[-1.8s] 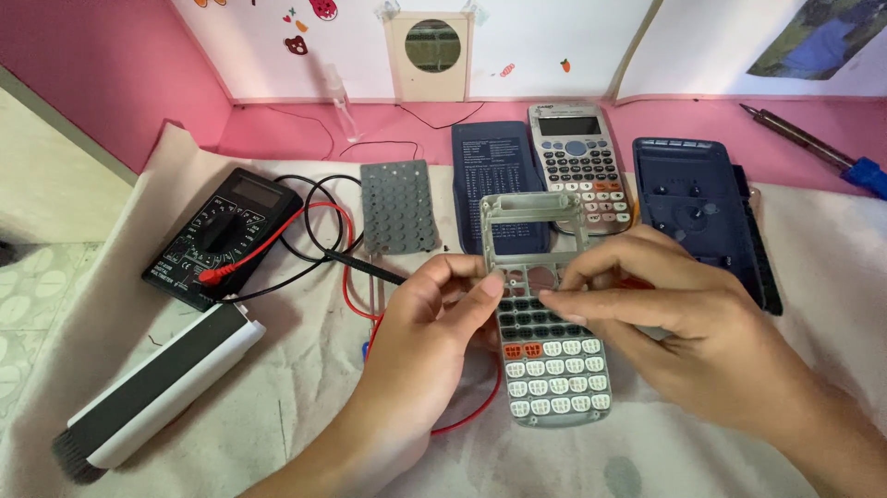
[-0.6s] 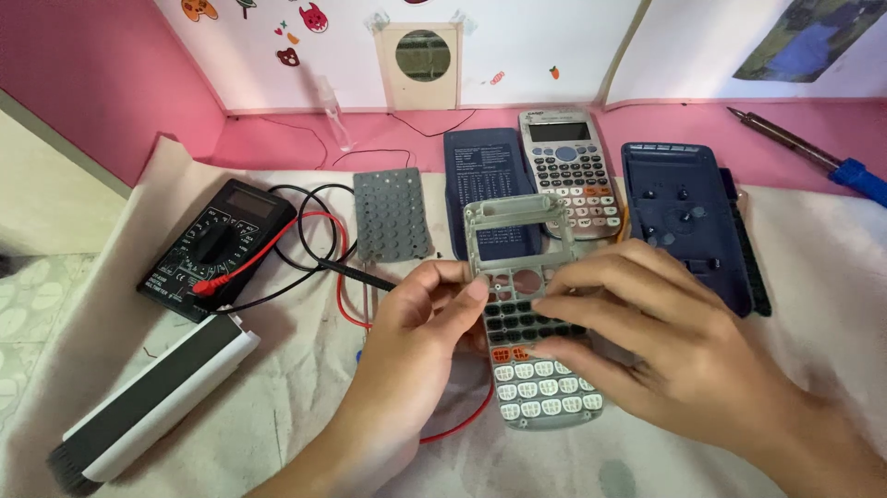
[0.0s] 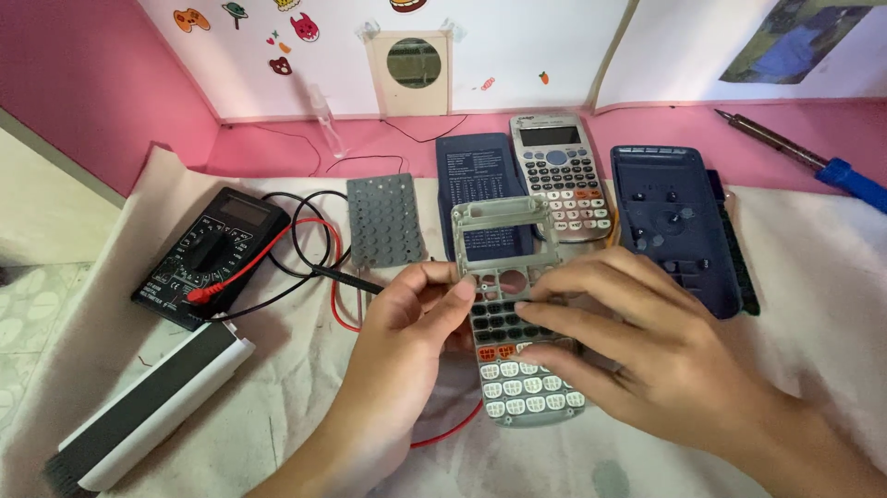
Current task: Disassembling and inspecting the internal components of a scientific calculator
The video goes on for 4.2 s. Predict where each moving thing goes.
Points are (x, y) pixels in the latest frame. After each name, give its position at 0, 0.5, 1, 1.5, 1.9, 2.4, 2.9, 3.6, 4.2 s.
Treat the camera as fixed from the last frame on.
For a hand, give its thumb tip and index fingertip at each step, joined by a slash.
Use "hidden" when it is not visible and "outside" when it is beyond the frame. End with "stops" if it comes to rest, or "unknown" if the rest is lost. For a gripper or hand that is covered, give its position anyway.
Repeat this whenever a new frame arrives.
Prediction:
grey calculator front shell with keys: (517, 310) (510, 300) (506, 295) (508, 296) (510, 299) (514, 306) stops
small black calculator key: hidden hidden (654, 227) (639, 232) (624, 234) (559, 296) (569, 297) (530, 304) (539, 299)
right hand: (522, 357)/(522, 311) (661, 198)/(665, 183) (674, 229)/(661, 226) (664, 234)/(651, 234) (641, 239)/(633, 232) (584, 307)/(558, 297) (588, 306)/(572, 293) (556, 317)/(536, 297) (558, 313)/(550, 309)

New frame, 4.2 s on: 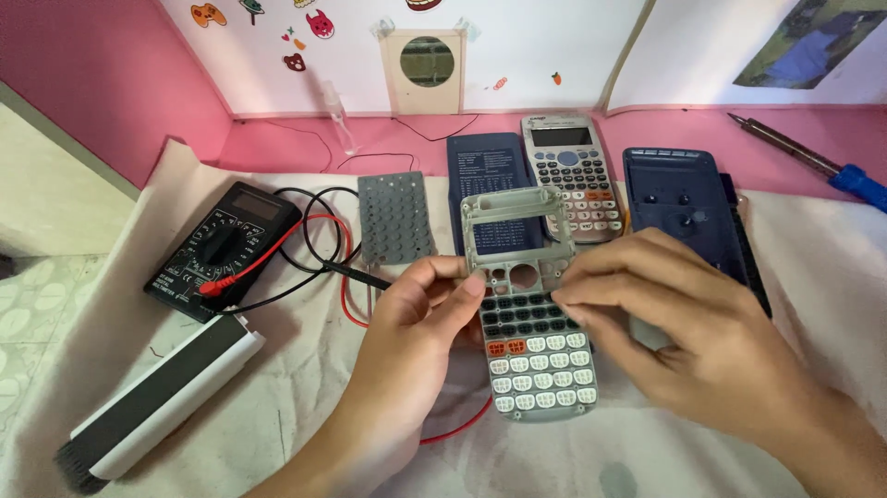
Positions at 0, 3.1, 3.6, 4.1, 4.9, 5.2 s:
grey calculator front shell with keys: (528, 304) (515, 288) (514, 291) (508, 278) stops
small black calculator key: hidden hidden hidden hidden (652, 194) (641, 215)
left hand: (477, 279)/(488, 280) (466, 265)/(476, 274) (465, 268)/(479, 275) (459, 257)/(467, 264) (462, 256)/(473, 261) (464, 262)/(470, 263)

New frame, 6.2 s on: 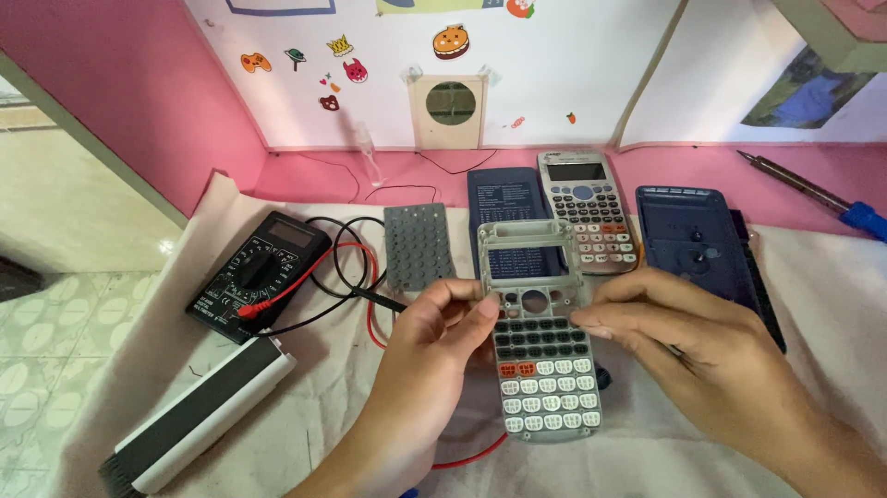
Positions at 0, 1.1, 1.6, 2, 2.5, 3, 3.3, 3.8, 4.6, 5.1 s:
left hand: (491, 301)/(502, 302) (494, 304)/(504, 307) (489, 304)/(496, 305) (494, 300)/(513, 303) (490, 297)/(505, 308) (490, 299)/(497, 313) (494, 301)/(507, 308) (495, 302)/(506, 309) (501, 306)/(521, 316) (496, 303)/(519, 311)
right hand: (607, 333)/(574, 318) (601, 385)/(585, 318) (579, 387)/(573, 333) (575, 383)/(570, 328) (603, 324)/(587, 308) (577, 359)/(578, 333) (573, 365)/(571, 330) (576, 364)/(581, 334) (566, 369)/(574, 333) (572, 373)/(577, 327)

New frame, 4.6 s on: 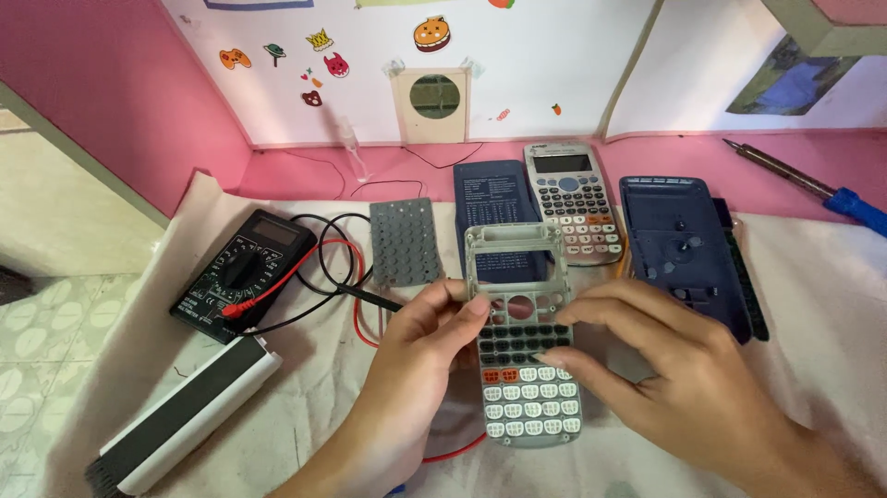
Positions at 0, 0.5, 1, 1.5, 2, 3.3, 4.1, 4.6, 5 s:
grey calculator front shell with keys: (523, 333) (521, 331) (522, 327) (518, 314) (524, 320) (528, 327) stops
left hand: (486, 298)/(507, 308) (482, 295)/(505, 303) (485, 291)/(499, 302) (484, 284)/(510, 292) (487, 287)/(513, 286) (494, 294)/(522, 306) (489, 291)/(516, 303) (492, 292)/(514, 305) (493, 294)/(503, 319)
right hand: (551, 359)/(560, 323) (557, 363)/(561, 317) (559, 359)/(565, 323) (563, 342)/(546, 310) (581, 334)/(590, 293) (518, 395)/(508, 369) (515, 387)/(511, 375) (514, 393)/(505, 372) (526, 383)/(505, 372)

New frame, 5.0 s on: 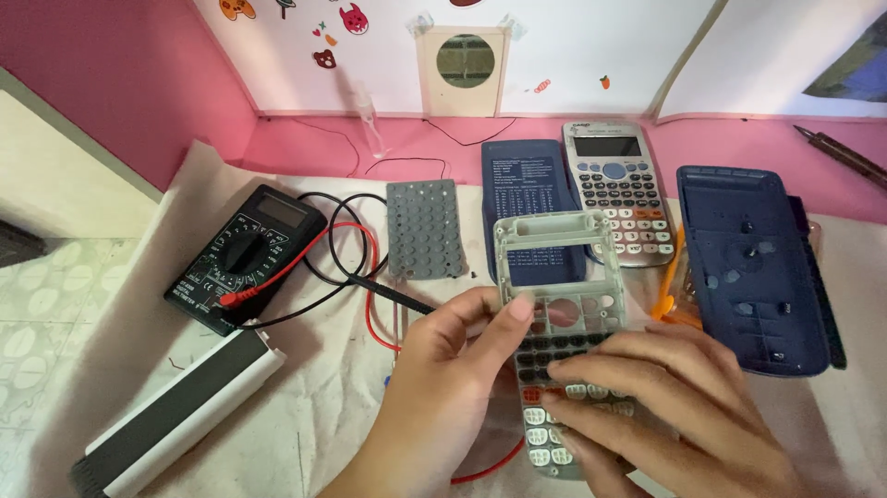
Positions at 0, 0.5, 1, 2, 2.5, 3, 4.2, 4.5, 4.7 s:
grey calculator front shell with keys: (565, 343) (567, 342) (563, 342) (566, 350) (564, 353) (547, 342) (572, 350) stops
left hand: (528, 301)/(537, 330) (531, 304)/(560, 317) (526, 301)/(558, 314) (528, 302)/(558, 323) (527, 303)/(527, 345) (509, 285)/(529, 320) (540, 310)/(571, 313) (540, 314)/(570, 317) (544, 307)/(579, 311)
right hand: (566, 412)/(541, 399) (574, 421)/(561, 415) (587, 398)/(569, 392) (583, 472)/(530, 412) (555, 493)/(541, 421) (768, 246)/(737, 271) (637, 298)/(610, 264) (650, 309)/(622, 280) (643, 312)/(615, 282)

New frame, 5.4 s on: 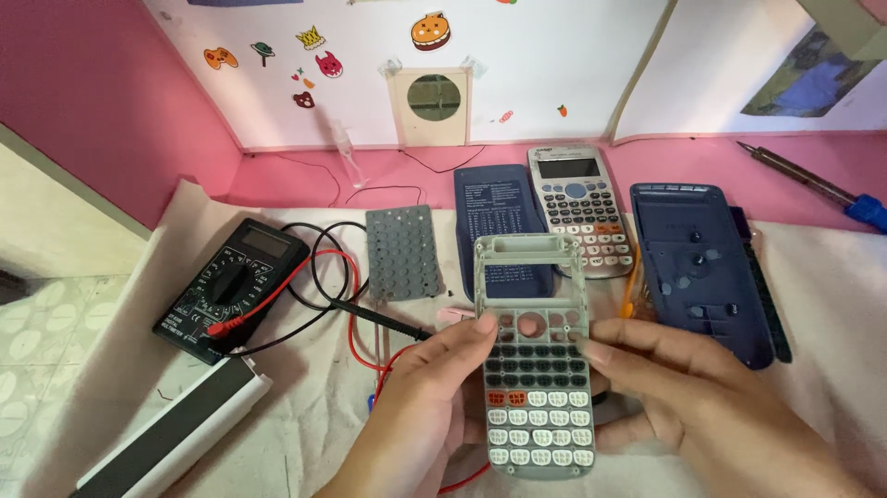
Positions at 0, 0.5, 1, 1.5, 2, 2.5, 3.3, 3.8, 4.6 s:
grey calculator front shell with keys: (534, 354) (536, 352) (525, 347) (526, 344) (516, 346) (502, 340) (513, 353) (515, 355) (522, 357)
small black calculator key: hidden hidden hidden hidden hidden (690, 260) (691, 256) (591, 354) (552, 354)
left hand: (495, 325)/(532, 326) (497, 324)/(531, 323) (495, 322)/(517, 323) (501, 336)/(493, 278) (481, 324)/(490, 296) (479, 316)/(489, 290) (486, 322)/(495, 305) (492, 329)/(501, 318) (491, 331)/(496, 311)
right hand: (574, 319)/(546, 298) (581, 334)/(551, 318) (574, 357)/(546, 343) (577, 357)/(545, 338) (581, 350)/(546, 329) (735, 268)/(699, 249) (706, 274)/(682, 245) (614, 368)/(590, 334) (563, 359)/(563, 347)

